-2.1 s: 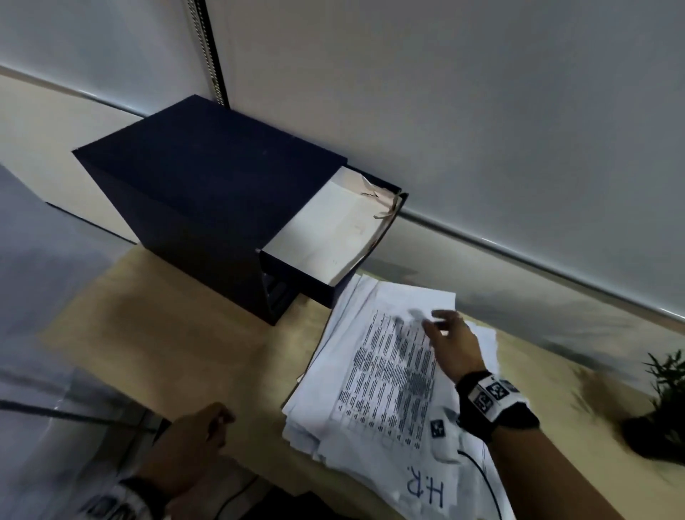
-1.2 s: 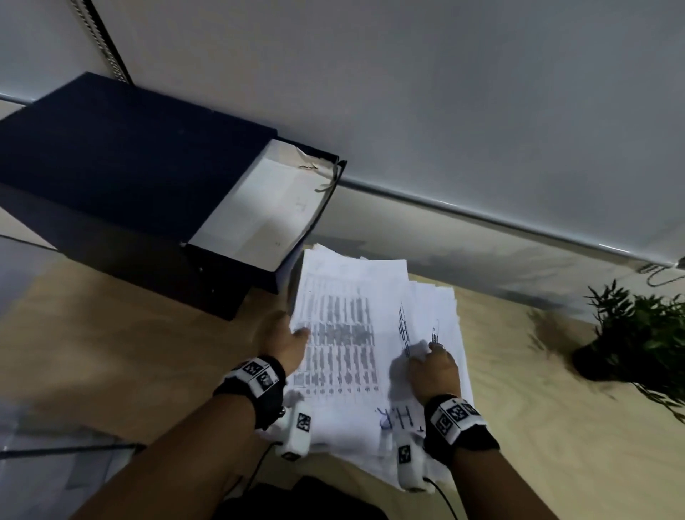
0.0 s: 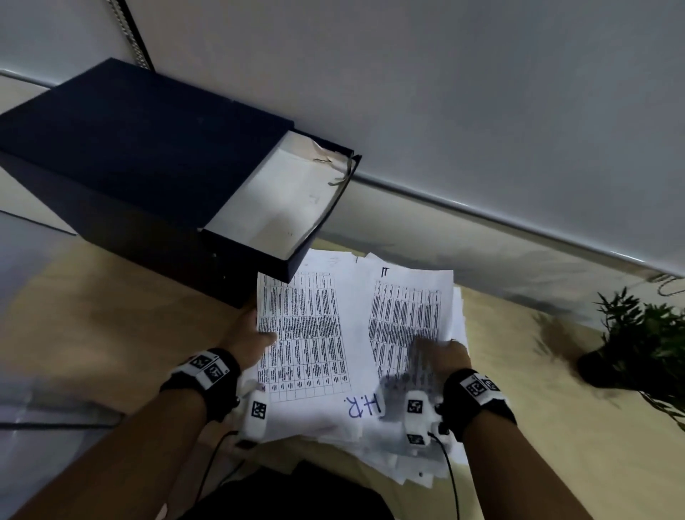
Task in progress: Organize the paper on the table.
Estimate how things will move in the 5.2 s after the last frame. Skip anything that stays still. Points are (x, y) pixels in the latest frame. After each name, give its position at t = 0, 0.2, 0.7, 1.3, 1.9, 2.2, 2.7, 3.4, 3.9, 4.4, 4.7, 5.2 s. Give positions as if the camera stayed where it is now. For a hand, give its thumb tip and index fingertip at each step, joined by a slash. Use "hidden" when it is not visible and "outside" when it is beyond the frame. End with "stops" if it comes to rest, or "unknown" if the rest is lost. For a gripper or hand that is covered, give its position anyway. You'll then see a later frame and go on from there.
stack of printed white papers: (332, 341) (339, 339) (409, 315) (373, 333) (407, 296) (404, 288) (382, 283) (355, 332) (378, 343) (333, 332) (316, 331) (296, 332)
left hand: (275, 335)/(274, 310) (269, 335)/(267, 312) (310, 333)/(315, 308) (332, 323)/(314, 293) (355, 294)/(345, 266) (356, 291)/(349, 273) (306, 306)/(320, 268) (323, 323)/(306, 326) (333, 306)/(319, 320) (291, 334)/(278, 304) (270, 332)/(264, 311) (252, 330)/(246, 311)
right hand: (413, 342)/(430, 354) (438, 338)/(445, 342) (488, 301)/(498, 303) (411, 345)/(435, 332) (447, 298)/(458, 290) (432, 300)/(440, 293) (360, 352)/(418, 335) (523, 311)/(536, 327) (429, 331)/(438, 321) (394, 349)/(428, 344) (375, 348)/(429, 344) (362, 336)/(414, 335)

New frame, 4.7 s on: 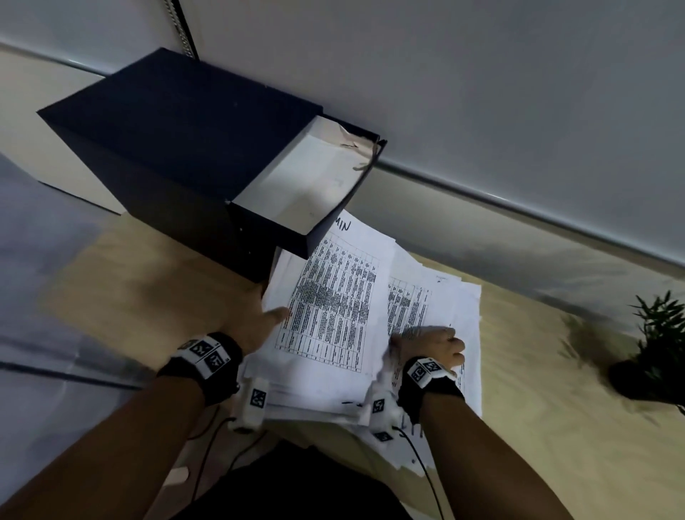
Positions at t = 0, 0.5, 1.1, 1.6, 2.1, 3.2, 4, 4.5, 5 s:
stack of printed white papers: (332, 311) (312, 310) (313, 315) (336, 328) (387, 333) (444, 246) (363, 319) (349, 342) (377, 333)
left hand: (288, 308)/(284, 287) (272, 304)/(267, 287) (276, 310)/(273, 294) (300, 320)/(294, 294) (305, 302)/(313, 310) (363, 258)/(349, 230) (323, 304)/(315, 288) (317, 330)/(311, 323) (310, 286)/(303, 285)
right hand: (390, 335)/(446, 335) (378, 322)/(431, 326) (415, 329)/(439, 341) (564, 287)/(564, 276) (429, 320)/(447, 320) (476, 271)/(479, 271) (428, 351)/(477, 340) (517, 292)/(529, 303) (422, 316)/(430, 313)

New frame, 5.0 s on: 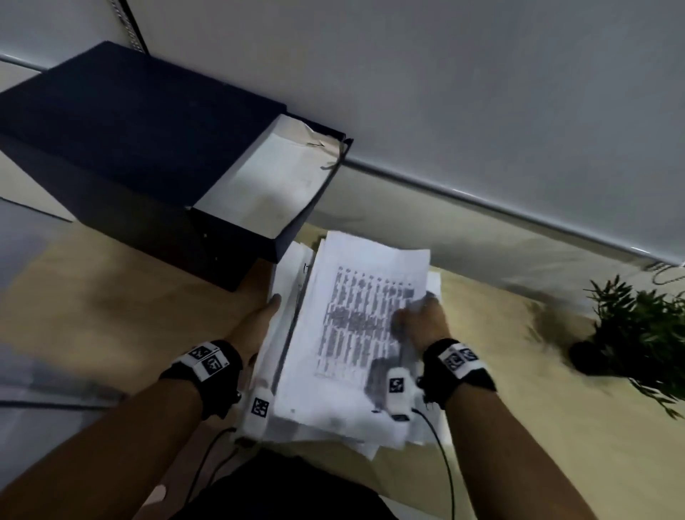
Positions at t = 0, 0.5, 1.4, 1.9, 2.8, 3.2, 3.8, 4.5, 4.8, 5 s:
stack of printed white papers: (353, 332) (314, 327) (298, 331) (305, 333) (327, 333) (320, 333) (319, 329) (326, 323) (327, 322) (333, 321)
left hand: (283, 290)/(275, 289) (272, 322)/(274, 297) (257, 325)/(256, 309) (268, 325)/(263, 309) (274, 328)/(264, 310) (266, 325)/(260, 313) (257, 317)/(255, 317) (265, 299)/(258, 300) (290, 308)/(273, 319) (294, 313)/(284, 312)
right hand: (396, 313)/(404, 309) (379, 335)/(445, 322) (379, 324)/(399, 326) (493, 249)/(532, 267) (427, 323)/(451, 334) (458, 278)/(462, 271) (483, 252)/(483, 243) (397, 311)/(407, 310) (378, 350)/(385, 340) (374, 324)/(379, 322)

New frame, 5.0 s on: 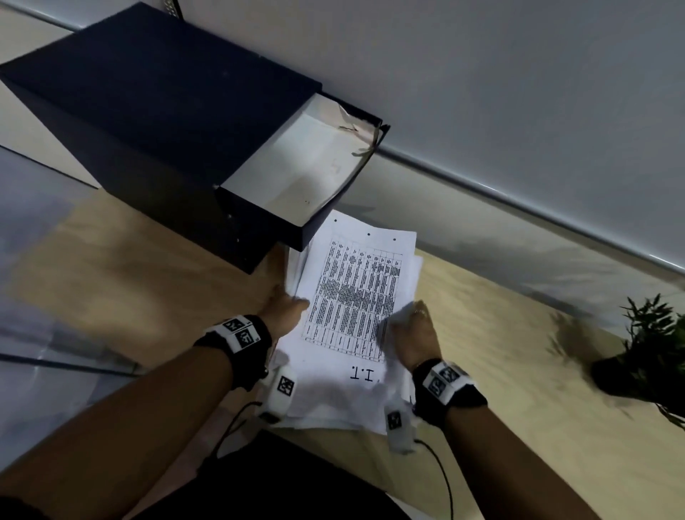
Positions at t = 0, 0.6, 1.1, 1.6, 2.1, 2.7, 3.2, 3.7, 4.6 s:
stack of printed white papers: (349, 313) (368, 325) (466, 217) (441, 276) (434, 274) (456, 267) (451, 288) (453, 281) (454, 278)
left hand: (310, 301)/(300, 299) (340, 305)/(324, 283) (391, 234)/(377, 204) (399, 237)/(359, 184) (375, 181)/(378, 187) (434, 209)/(417, 177) (426, 257)/(409, 222) (400, 188)/(402, 183) (438, 206)/(414, 154)
right hand: (391, 321)/(397, 319) (386, 330)/(428, 305) (506, 269)/(516, 256) (505, 259)/(547, 230) (529, 248)/(554, 235) (517, 259)/(542, 240) (486, 292)/(507, 273) (549, 255)/(552, 248) (506, 274)/(528, 255)

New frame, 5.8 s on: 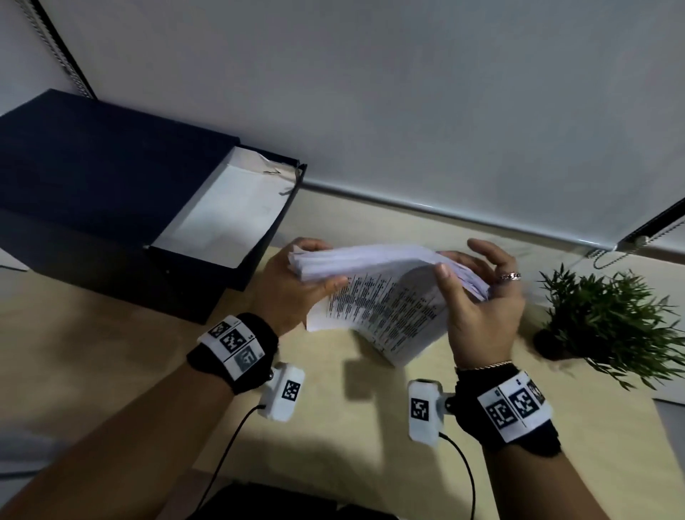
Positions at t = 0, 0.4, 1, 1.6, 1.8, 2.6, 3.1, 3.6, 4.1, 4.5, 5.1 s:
stack of printed white papers: (385, 295) (388, 290) (377, 294) (374, 292) (375, 295) (384, 289) (381, 270) (395, 289) (382, 310) stops
left hand: (350, 278)/(331, 254) (352, 261)/(339, 248) (353, 266)/(314, 226) (320, 220)/(302, 198) (347, 264)/(319, 215) (344, 254)/(341, 240) (394, 241)/(382, 216) (326, 258)/(316, 242) (311, 297)/(306, 289) (320, 294)/(314, 274) (320, 288)/(319, 282)
right hand: (444, 265)/(468, 247) (445, 264)/(480, 242) (416, 291)/(431, 269) (418, 291)/(437, 262) (426, 282)/(439, 257) (427, 279)/(443, 267) (415, 251)/(416, 250) (461, 303)/(467, 310) (445, 327)/(464, 322) (433, 330)/(460, 291) (437, 320)/(445, 310)

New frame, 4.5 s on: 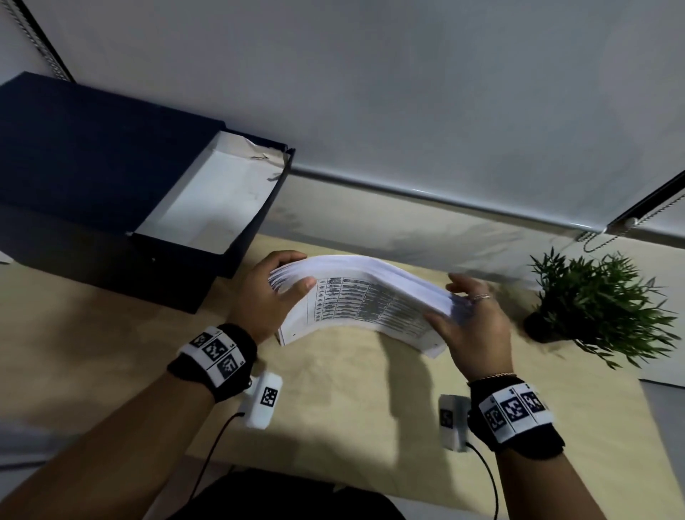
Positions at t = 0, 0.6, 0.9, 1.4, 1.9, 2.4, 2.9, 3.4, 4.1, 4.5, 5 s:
stack of printed white papers: (366, 297) (369, 295) (369, 302) (364, 306) (393, 255) (386, 286) (386, 281) (386, 287) (386, 283) (373, 274) (378, 279)
left hand: (309, 279)/(303, 260) (310, 274)/(309, 268) (293, 292)/(309, 274) (315, 285)/(321, 268) (342, 229)/(317, 203) (351, 278)/(324, 242) (314, 212)/(322, 195) (346, 242)/(328, 213) (343, 246)/(304, 195) (345, 251)/(342, 229) (311, 277)/(288, 266)
right hand: (423, 314)/(450, 274) (427, 304)/(436, 294) (432, 311)/(431, 300) (372, 286)/(372, 282) (443, 262)/(446, 256) (413, 290)/(434, 270) (472, 250)/(469, 229) (456, 244)/(473, 221) (421, 268)/(430, 269) (438, 278)/(494, 245) (438, 310)/(453, 295)

